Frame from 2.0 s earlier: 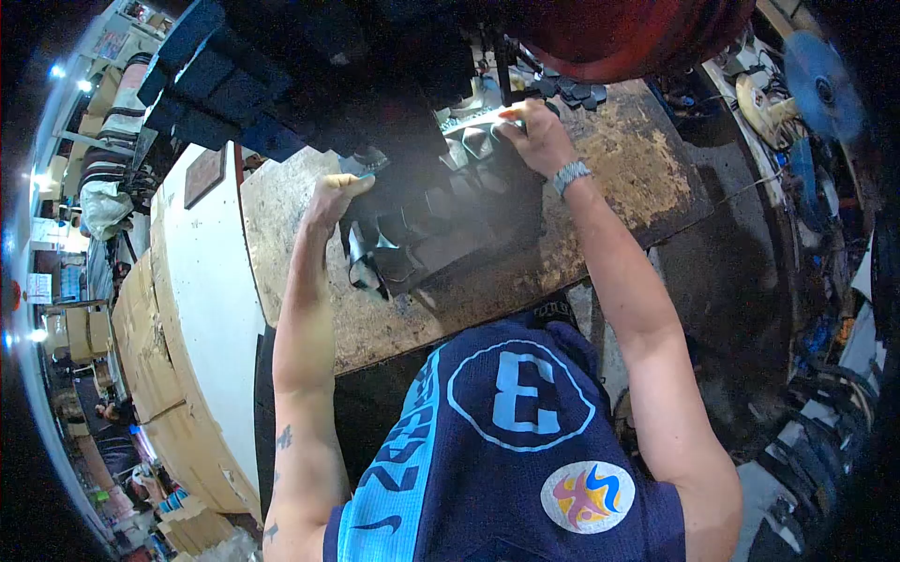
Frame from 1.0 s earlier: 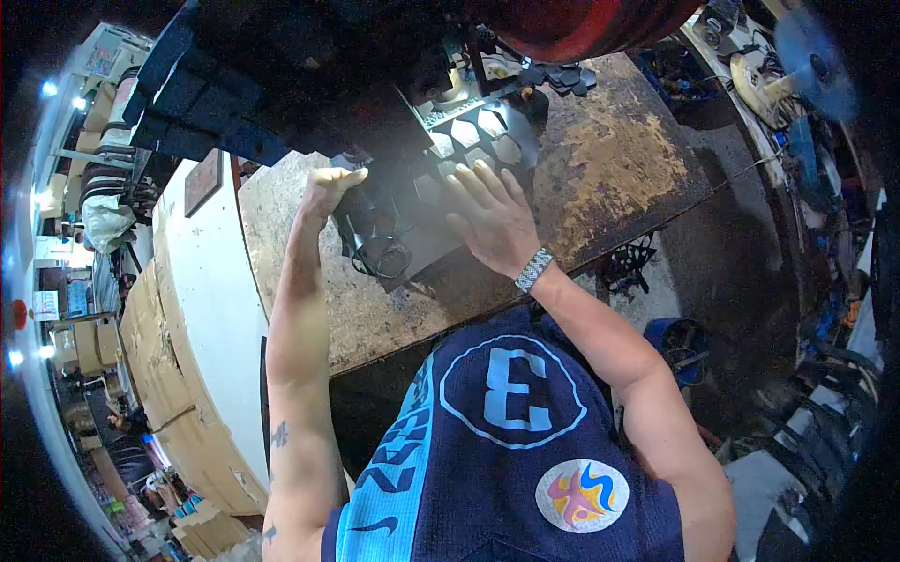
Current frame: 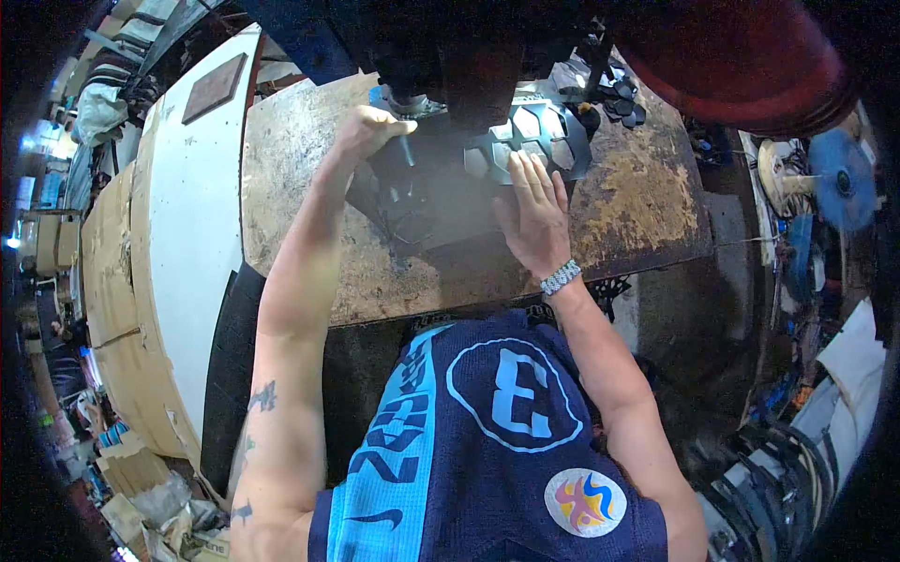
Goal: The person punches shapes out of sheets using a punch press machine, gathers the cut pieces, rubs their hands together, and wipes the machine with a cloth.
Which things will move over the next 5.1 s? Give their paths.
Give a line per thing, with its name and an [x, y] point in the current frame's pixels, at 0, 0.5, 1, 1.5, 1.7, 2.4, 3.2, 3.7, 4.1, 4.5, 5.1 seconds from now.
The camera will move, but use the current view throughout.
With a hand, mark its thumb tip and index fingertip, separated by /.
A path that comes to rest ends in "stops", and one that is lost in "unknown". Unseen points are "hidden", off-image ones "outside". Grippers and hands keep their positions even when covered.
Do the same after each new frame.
black sheet with punched holes: [467, 162] [470, 160] [467, 161] [465, 200] [465, 217] [485, 242] [486, 250] [480, 247] [513, 248] [550, 250] [461, 255]
small black cut piece: hidden hidden hidden hidden hidden hidden hidden [506, 203] [616, 181] [655, 132] hidden
left hand: [414, 130]/[392, 137] [413, 129]/[390, 139] [413, 135]/[398, 138] [419, 170]/[404, 166] [427, 200]/[426, 187] [462, 224]/[491, 205] [458, 225]/[491, 198] [452, 254]/[493, 204] [455, 257]/[459, 235] [475, 282]/[481, 258] [368, 258]/[355, 243]
right hand: [500, 198]/[517, 156] [623, 118]/[600, 99] [598, 110]/[577, 130] [503, 240]/[523, 198] [505, 231]/[521, 206] [507, 222]/[515, 193] [549, 198]/[552, 177] [505, 214]/[500, 194] [608, 172]/[611, 165] [647, 126]/[646, 118] [578, 240]/[569, 223]

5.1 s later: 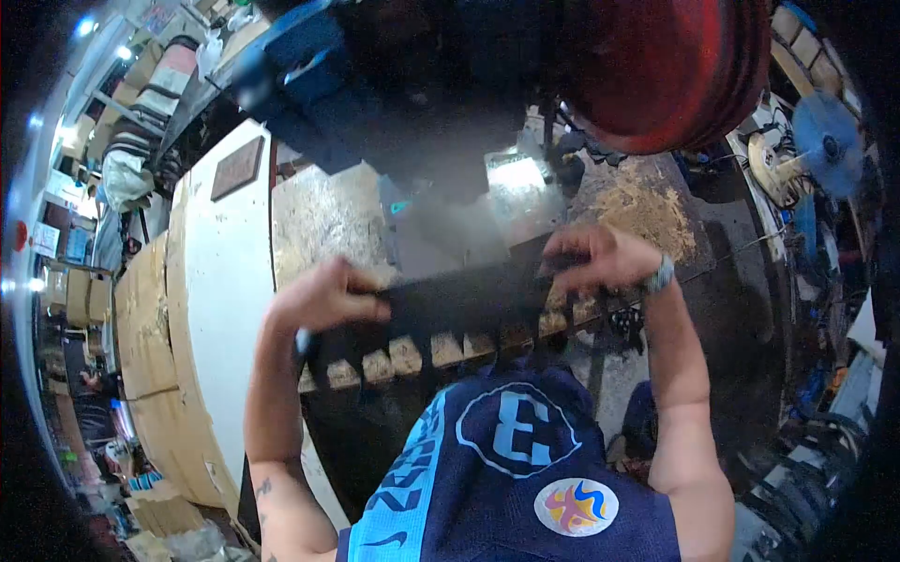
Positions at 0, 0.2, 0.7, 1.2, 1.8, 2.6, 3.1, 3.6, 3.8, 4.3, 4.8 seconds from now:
black sheet with punched holes: [457, 309] [472, 261] [474, 234] [474, 220] [469, 226] [456, 230] [456, 222] [468, 219] [467, 219] [461, 243] [472, 275]
left hand: [383, 318]/[373, 307] [394, 254]/[386, 249] [402, 219]/[389, 223] [400, 205]/[384, 216] [406, 203]/[391, 212] [412, 209]/[389, 219] [412, 209]/[389, 217] [411, 211]/[392, 216] [412, 211]/[395, 217] [414, 229]/[403, 227] [462, 270]/[458, 256]
right hand: [555, 283]/[548, 269] [536, 215]/[542, 215] [496, 270]/[500, 235] [499, 237]/[500, 207] [498, 237]/[498, 205] [495, 241]/[495, 207] [510, 226]/[518, 191] [573, 148]/[562, 155] [569, 152]/[553, 176] [501, 259]/[514, 240] [486, 267]/[494, 241]

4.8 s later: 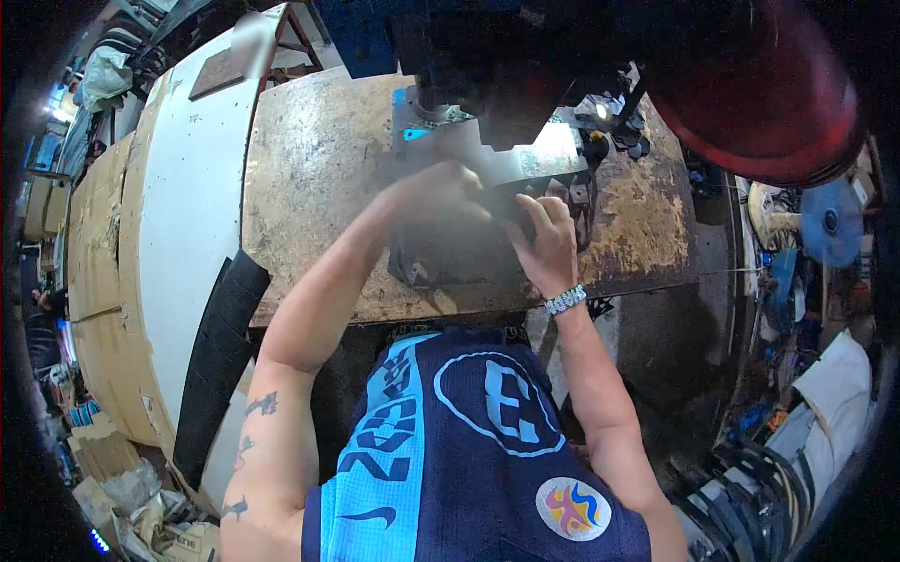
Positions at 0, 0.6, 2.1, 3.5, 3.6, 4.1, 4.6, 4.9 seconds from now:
black sheet with punched holes: [489, 228] [499, 236] [485, 241] [503, 172] [504, 169] [496, 166] stops
left hand: [481, 219]/[473, 203] [495, 219]/[497, 217] [420, 241]/[416, 227] [423, 137]/[410, 142] stops
right hand: [508, 223]/[523, 197] [516, 224]/[524, 216] [620, 224]/[606, 224] [596, 180]/[592, 185] [596, 184]/[592, 192] [649, 153]/[636, 130] [634, 135]/[606, 151] [549, 176]/[556, 169]

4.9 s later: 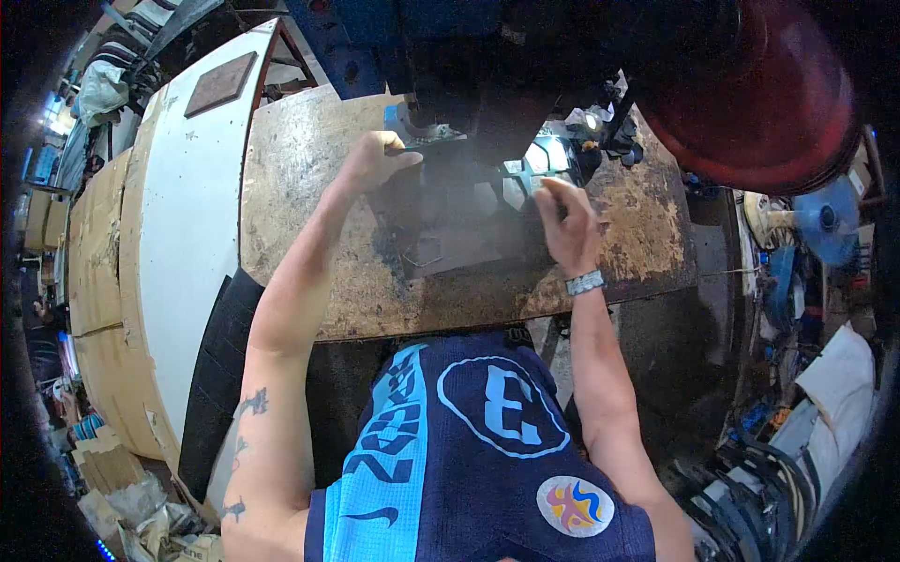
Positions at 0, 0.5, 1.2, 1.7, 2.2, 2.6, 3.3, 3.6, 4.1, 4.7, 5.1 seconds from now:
black sheet with punched holes: [481, 185] [483, 228] [507, 259] [533, 281] [535, 286] [522, 274] [485, 201] [487, 193] [494, 198] [489, 190] [486, 190]
left hand: [415, 159]/[401, 157] [442, 226]/[430, 206] [455, 268]/[462, 243] [476, 280]/[472, 271] [552, 278]/[552, 252] [518, 261]/[522, 232] [407, 168]/[395, 166] [405, 160]/[397, 164] [423, 174]/[409, 172] [399, 162]/[391, 169] [400, 157]/[393, 163]
right hand: [540, 191]/[547, 183] [535, 236]/[543, 230] [500, 163]/[518, 147] [629, 138]/[632, 146] [591, 292]/[538, 306] [606, 270]/[594, 259] [543, 205]/[557, 180] [537, 179]/[544, 155] [560, 168]/[572, 155] [536, 192]/[536, 167] [542, 179]/[536, 159]

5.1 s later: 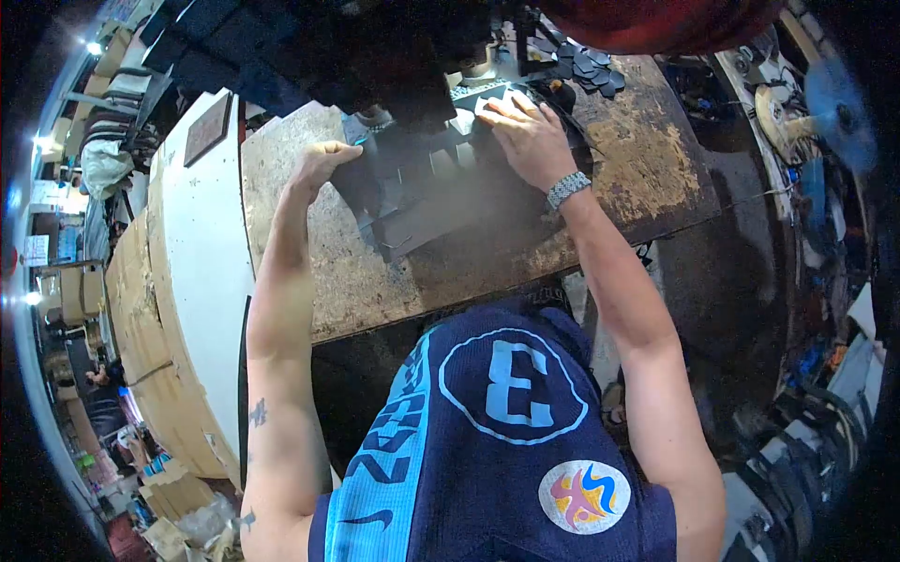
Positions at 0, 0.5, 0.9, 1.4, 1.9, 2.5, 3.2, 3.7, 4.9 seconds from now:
black sheet with punched holes: [447, 157] [432, 156] [439, 154] [433, 155] [436, 154] [439, 199] [484, 211] [549, 180] [497, 181]
small black cut piece: hidden hidden hidden hidden hidden hidden [505, 172] [625, 138] hidden
left hand: [358, 150]/[356, 157] [361, 153]/[356, 158] [362, 152]/[356, 158] [359, 152]/[355, 160] [361, 149]/[356, 159] [389, 208]/[383, 188] [466, 204]/[483, 182] [486, 228]/[504, 209] [394, 216]/[395, 210]
right hand: [498, 130]/[487, 112] [499, 126]/[489, 112] [510, 104]/[509, 85] [554, 74]/[528, 72] [514, 107]/[511, 118] [483, 191]/[490, 164] [502, 191]/[507, 155] [620, 137]/[618, 132] [624, 132]/[595, 119]

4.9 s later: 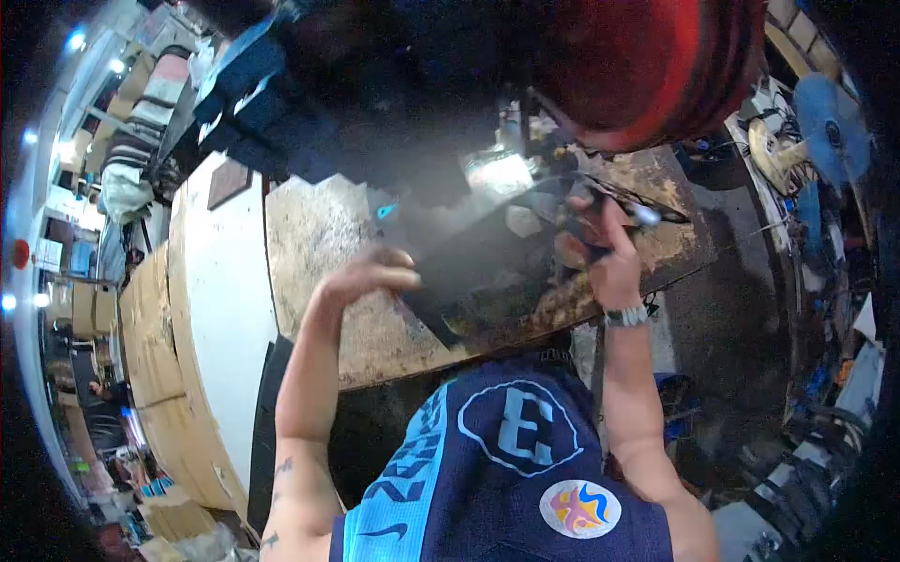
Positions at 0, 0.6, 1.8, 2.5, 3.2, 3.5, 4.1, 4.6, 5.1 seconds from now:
black sheet with punched holes: [506, 253] [481, 221] [473, 218] [460, 224] [463, 222] [466, 223] [475, 266] [501, 261] [531, 248]
black press lever: [525, 124] [525, 124] [525, 124] [538, 118] [541, 110] [551, 116] [551, 116] hidden hidden
small black cut piece: hidden hidden hidden hidden hidden hidden hidden [491, 249] [617, 211]
left hand: [415, 282]/[416, 275] [382, 232]/[384, 235] [387, 227]/[382, 238] [386, 228]/[383, 232] [389, 228]/[385, 233] [388, 228]/[384, 235] [417, 289]/[416, 285] [467, 272]/[471, 259] [482, 277]/[480, 274]
right hand: [617, 204]/[592, 192] [551, 187]/[547, 189] [567, 187]/[561, 199] [561, 151]/[549, 154] [561, 131]/[550, 164] [545, 176]/[534, 209] [479, 258]/[491, 232] [492, 264]/[492, 236] [606, 203]/[612, 201]

